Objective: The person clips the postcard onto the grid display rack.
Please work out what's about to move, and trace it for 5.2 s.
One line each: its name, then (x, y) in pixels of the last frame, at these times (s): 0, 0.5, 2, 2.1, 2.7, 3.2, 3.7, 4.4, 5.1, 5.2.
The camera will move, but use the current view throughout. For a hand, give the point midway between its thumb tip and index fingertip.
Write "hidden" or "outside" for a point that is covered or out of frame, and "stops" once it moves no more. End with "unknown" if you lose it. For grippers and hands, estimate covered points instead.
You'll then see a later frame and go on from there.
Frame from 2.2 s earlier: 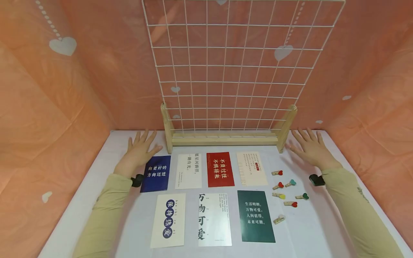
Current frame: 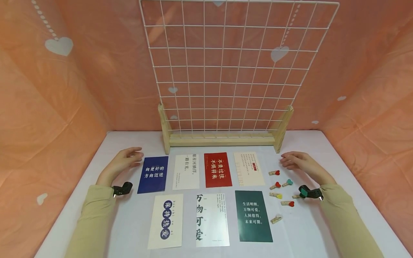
left hand: (139, 153) (142, 158) (144, 162) (143, 162) (143, 161) (143, 161) (143, 160) stops
right hand: (281, 157) (277, 158) (273, 164) (273, 164) (272, 170) (272, 172) (272, 173) (272, 171) (273, 167) (272, 166)

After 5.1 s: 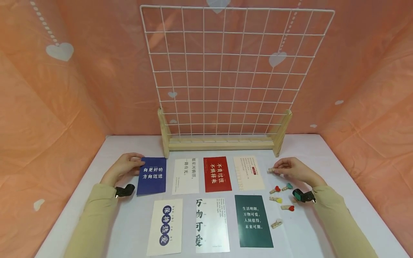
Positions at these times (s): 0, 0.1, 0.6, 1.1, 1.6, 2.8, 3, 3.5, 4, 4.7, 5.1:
navy blue postcard: (152, 176) (152, 176) (152, 177) (150, 175) (149, 171) (165, 152) (168, 149) (170, 142) (174, 133) (172, 111) (172, 98)
wooden clip with red heart: (273, 171) (273, 170) (273, 167) (272, 163) (271, 157) (258, 141) (254, 139) (246, 134) (238, 125) (224, 106) (220, 93)
left hand: (142, 161) (141, 161) (140, 163) (138, 161) (136, 158) (150, 138) (153, 136) (154, 130) (157, 121) (155, 99) (154, 85)
right hand: (272, 171) (272, 170) (273, 166) (272, 162) (272, 157) (257, 141) (254, 139) (247, 133) (239, 124) (226, 104) (221, 92)

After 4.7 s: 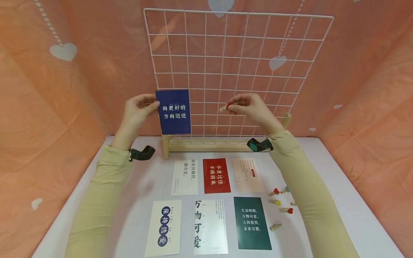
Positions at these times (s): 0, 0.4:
navy blue postcard: (174, 112) (174, 99)
wooden clip with red heart: (225, 108) (221, 95)
left hand: (157, 100) (156, 86)
right hand: (226, 106) (222, 94)

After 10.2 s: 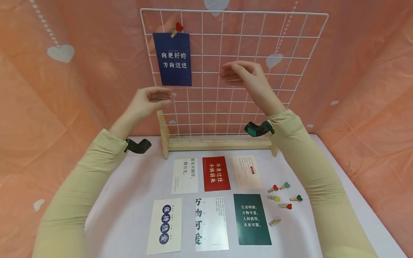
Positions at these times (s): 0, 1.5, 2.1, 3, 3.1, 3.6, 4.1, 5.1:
left hand: (169, 96) (174, 137) (171, 153) (169, 160) (169, 161) (170, 161) (172, 164) (174, 165)
right hand: (224, 66) (266, 118) (276, 141) (290, 169) (290, 169) (291, 172) (290, 174) (289, 176)

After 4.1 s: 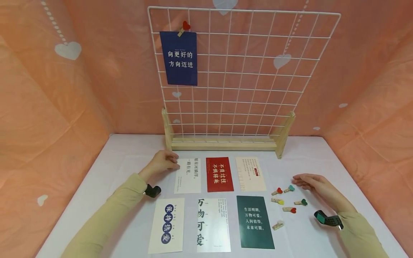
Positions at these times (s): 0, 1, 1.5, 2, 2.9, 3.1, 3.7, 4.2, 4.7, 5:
white postcard with thin vertical text: (188, 175) (188, 175) (188, 176) (189, 177) (190, 177) (190, 176) (189, 170) (188, 166) (186, 160) (185, 156)
wooden clip with teal heart: (289, 189) (289, 189) (289, 189) (289, 189) (288, 189) (288, 189) (289, 189) (291, 185) (288, 174) (285, 170)
left hand: (176, 163) (177, 164) (177, 165) (177, 166) (177, 165) (177, 164) (175, 159) (175, 156) (173, 151) (172, 147)
right hand: (295, 177) (294, 179) (292, 181) (291, 183) (288, 186) (288, 186) (289, 189) (293, 185) (291, 176) (287, 171)

